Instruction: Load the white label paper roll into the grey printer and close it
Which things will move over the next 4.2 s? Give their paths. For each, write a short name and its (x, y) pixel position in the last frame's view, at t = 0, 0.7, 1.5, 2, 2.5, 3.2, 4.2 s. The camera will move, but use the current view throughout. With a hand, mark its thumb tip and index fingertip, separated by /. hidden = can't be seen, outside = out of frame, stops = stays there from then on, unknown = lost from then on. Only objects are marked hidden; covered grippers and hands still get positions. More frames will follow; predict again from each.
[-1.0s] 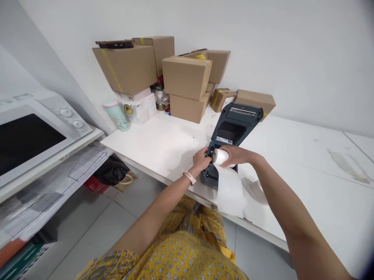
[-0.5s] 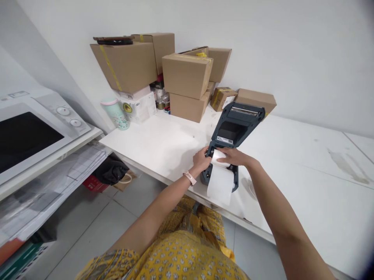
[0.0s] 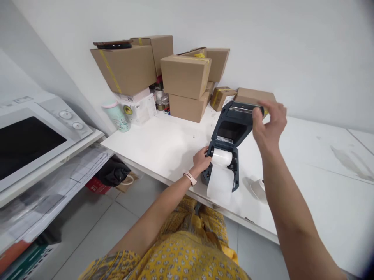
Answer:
grey label printer with hinged lid: (228, 142) (227, 155) (229, 153) (228, 154) (226, 152) (227, 151) (226, 162)
left hand: (209, 159)/(211, 147) (227, 181)/(230, 172) (238, 190)/(235, 171) (244, 207)/(236, 175) (246, 203)/(238, 175) (242, 205)/(231, 175) (238, 234)/(236, 205)
right hand: (255, 112)/(254, 104) (242, 165)/(239, 151) (248, 158)/(243, 144) (246, 160)/(243, 146) (248, 154)/(243, 141) (253, 144)/(245, 132) (232, 183)/(231, 170)

